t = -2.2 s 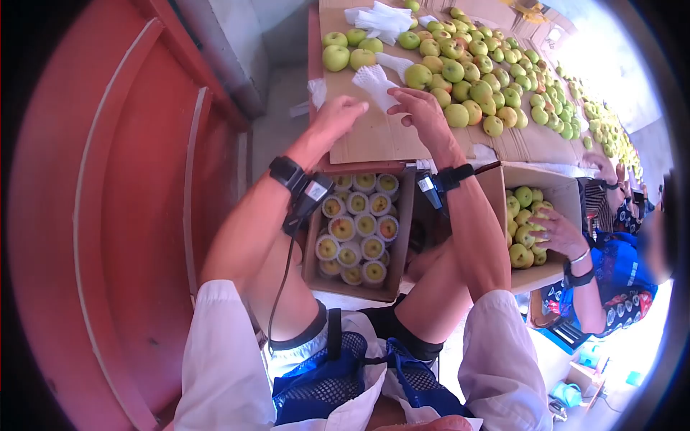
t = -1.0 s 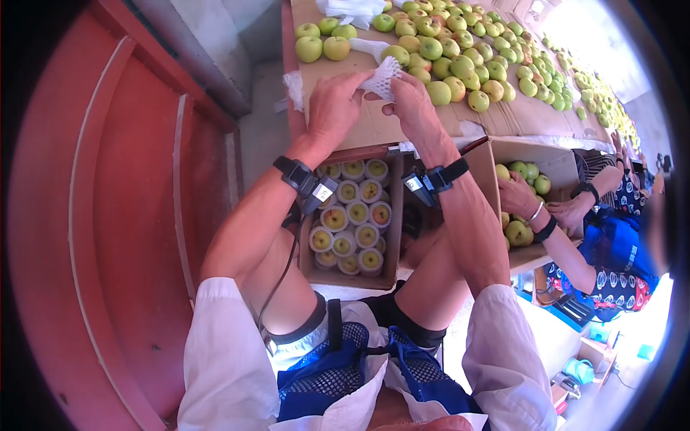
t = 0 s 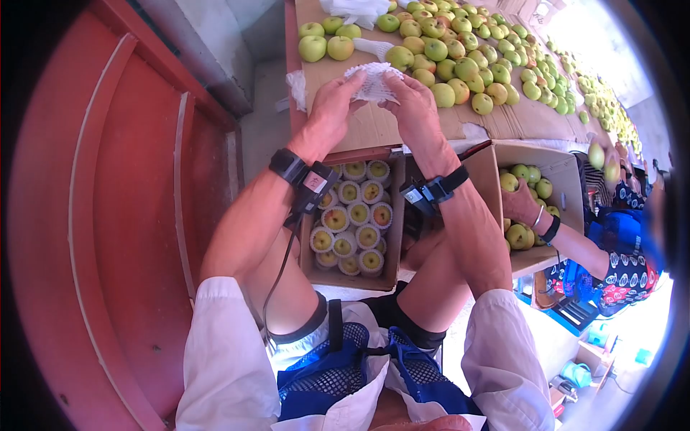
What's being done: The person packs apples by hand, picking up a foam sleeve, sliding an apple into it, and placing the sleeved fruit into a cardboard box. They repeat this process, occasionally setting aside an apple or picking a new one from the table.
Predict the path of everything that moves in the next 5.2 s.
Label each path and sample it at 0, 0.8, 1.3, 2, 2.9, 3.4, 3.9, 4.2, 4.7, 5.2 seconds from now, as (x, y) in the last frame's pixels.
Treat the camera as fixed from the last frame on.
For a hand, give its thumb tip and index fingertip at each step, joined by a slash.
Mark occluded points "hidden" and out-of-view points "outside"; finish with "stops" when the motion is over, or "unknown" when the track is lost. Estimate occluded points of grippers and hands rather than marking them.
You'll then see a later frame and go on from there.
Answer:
white foam net sleeve: (374, 83) (382, 83) (379, 85) (379, 90) (353, 79) (348, 77) (360, 84) (364, 85) (366, 94) (354, 88)
left hand: (361, 73)/(371, 73) (364, 83)/(368, 79) (355, 77)/(367, 72) (367, 87)/(357, 81) (346, 68)/(352, 57) (341, 68)/(347, 57) (345, 78)/(350, 70) (349, 81)/(354, 73) (340, 72)/(358, 76) (339, 69)/(350, 63)
right hand: (390, 74)/(380, 74) (411, 72)/(397, 66) (402, 77)/(389, 73) (398, 74)/(388, 72) (370, 78)/(367, 82) (376, 74)/(370, 78) (365, 87)/(360, 84) (385, 78)/(376, 77) (385, 80)/(374, 81) (412, 78)/(412, 74)

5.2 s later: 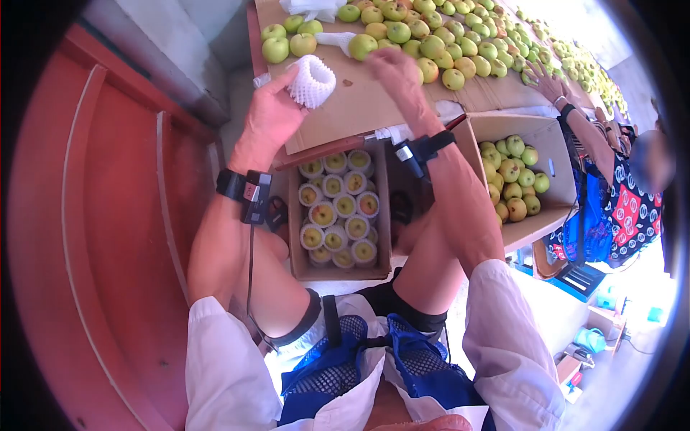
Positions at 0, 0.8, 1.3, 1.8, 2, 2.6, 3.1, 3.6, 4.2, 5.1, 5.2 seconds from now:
white foam net sleeve: (312, 82) (308, 78) (301, 77) (303, 82) (304, 83) (328, 83) (334, 92) (334, 104) (335, 102) (350, 83) (353, 82)
green apple: (406, 78) (403, 81) (352, 93) (333, 112) (333, 111) (330, 116) (330, 116) (330, 116) (325, 103) (332, 83) (336, 81)
left hand: (294, 66)/(307, 58) (290, 68)/(301, 57) (282, 66)/(294, 57) (288, 70)/(298, 64) (287, 69)/(299, 63) (307, 68)/(327, 68) (310, 76)/(324, 70) (313, 95)/(319, 98) (311, 88)/(317, 91) (322, 73)/(328, 72) (324, 72)/(330, 69)
right hand: (372, 62)/(373, 59) (399, 93)/(410, 69) (358, 108)/(350, 77) (343, 127)/(321, 100) (338, 120)/(326, 90) (353, 63)/(337, 70) (352, 72)/(342, 78) (344, 89)/(350, 93) (349, 78)/(350, 87) (372, 56)/(364, 64) (375, 53)/(367, 62)

